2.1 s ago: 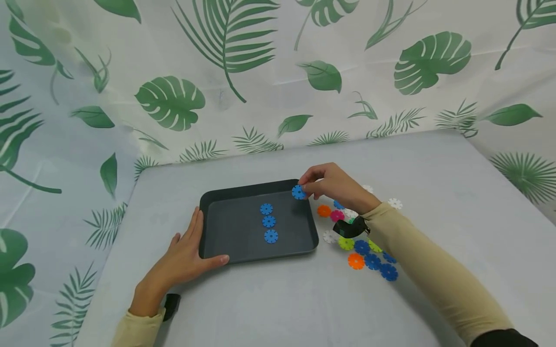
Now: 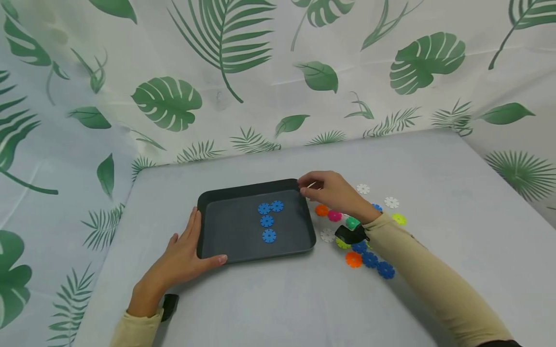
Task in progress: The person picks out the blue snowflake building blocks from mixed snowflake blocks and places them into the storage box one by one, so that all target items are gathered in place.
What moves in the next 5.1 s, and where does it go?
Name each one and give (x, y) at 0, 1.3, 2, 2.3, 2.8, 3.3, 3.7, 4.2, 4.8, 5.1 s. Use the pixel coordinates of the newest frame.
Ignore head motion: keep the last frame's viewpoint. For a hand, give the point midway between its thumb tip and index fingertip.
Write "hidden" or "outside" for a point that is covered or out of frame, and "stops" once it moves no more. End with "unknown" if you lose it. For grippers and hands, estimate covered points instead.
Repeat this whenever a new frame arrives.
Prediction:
blue snowflake block: (376, 208) (376, 208) (374, 209) (374, 209) (374, 209) (375, 208) (365, 204) (335, 198) (304, 194) (283, 194)
right hand: (309, 188) (374, 200) (381, 210) (382, 211) (381, 210) (385, 205) (374, 200) (346, 193) (317, 189) (296, 189)

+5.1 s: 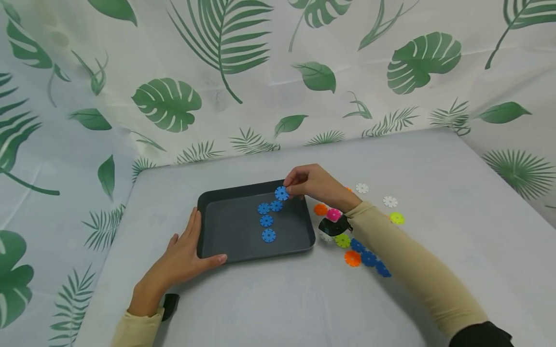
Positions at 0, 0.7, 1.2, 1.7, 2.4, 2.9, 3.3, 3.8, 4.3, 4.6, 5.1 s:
blue snowflake block: (281, 194) (240, 200) (227, 203) (222, 214) (217, 215) stops
right hand: (295, 189) (254, 195) (240, 199) (233, 208) (240, 195) (272, 188) (295, 184) (317, 185) (334, 191) (339, 198) (342, 202)

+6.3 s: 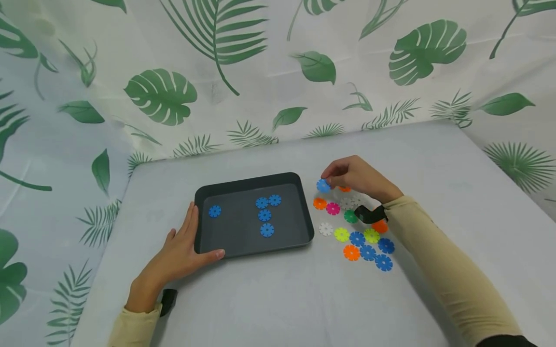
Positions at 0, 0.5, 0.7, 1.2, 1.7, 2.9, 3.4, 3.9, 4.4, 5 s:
blue snowflake block: (324, 186) (304, 179) (293, 180) (264, 191) (238, 204) (216, 227) stops
right hand: (333, 181) (315, 175) (305, 176) (276, 186) (250, 198) (228, 213) (241, 201) (262, 198) (293, 194) (333, 200)

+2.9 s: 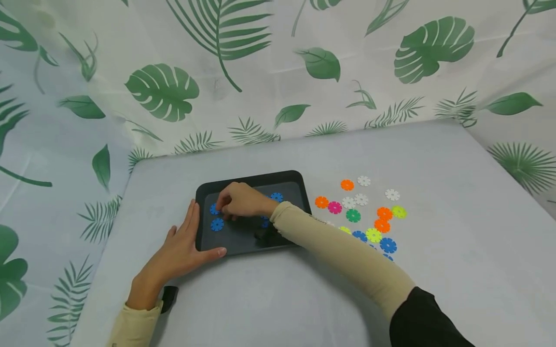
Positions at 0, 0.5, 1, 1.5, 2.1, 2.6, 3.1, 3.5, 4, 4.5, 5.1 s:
right hand: (230, 211) (243, 199) (264, 197) (296, 193) (336, 200) (364, 208) (381, 218) (393, 226) (397, 240) (397, 246) (399, 244)

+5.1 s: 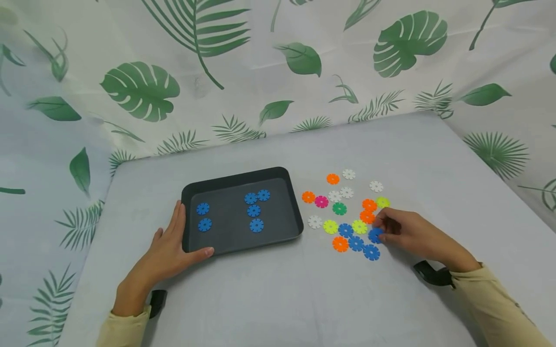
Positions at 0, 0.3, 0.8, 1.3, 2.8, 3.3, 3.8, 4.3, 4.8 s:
blue snowflake block: (376, 235) (377, 235) (369, 231) (355, 224) (315, 209) (304, 207) (288, 205) (271, 206) (251, 208)
right hand: (384, 235) (385, 232) (379, 226) (369, 220) (327, 206) (317, 204) (301, 202) (284, 202) (265, 203)

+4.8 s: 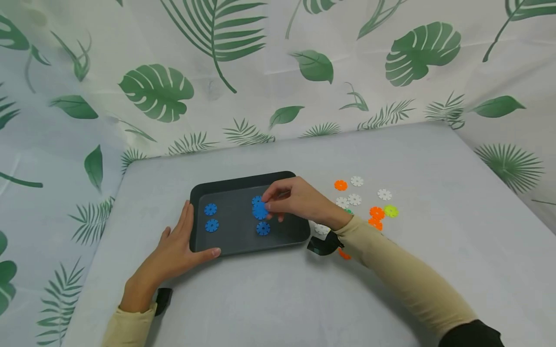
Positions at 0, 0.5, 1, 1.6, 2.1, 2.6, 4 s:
blue snowflake block: (260, 210) (244, 212) (231, 213) (214, 219) (211, 231) (212, 238) (213, 240)
right hand: (274, 206) (257, 207) (244, 209) (228, 213) (223, 225) (223, 231) (280, 203)

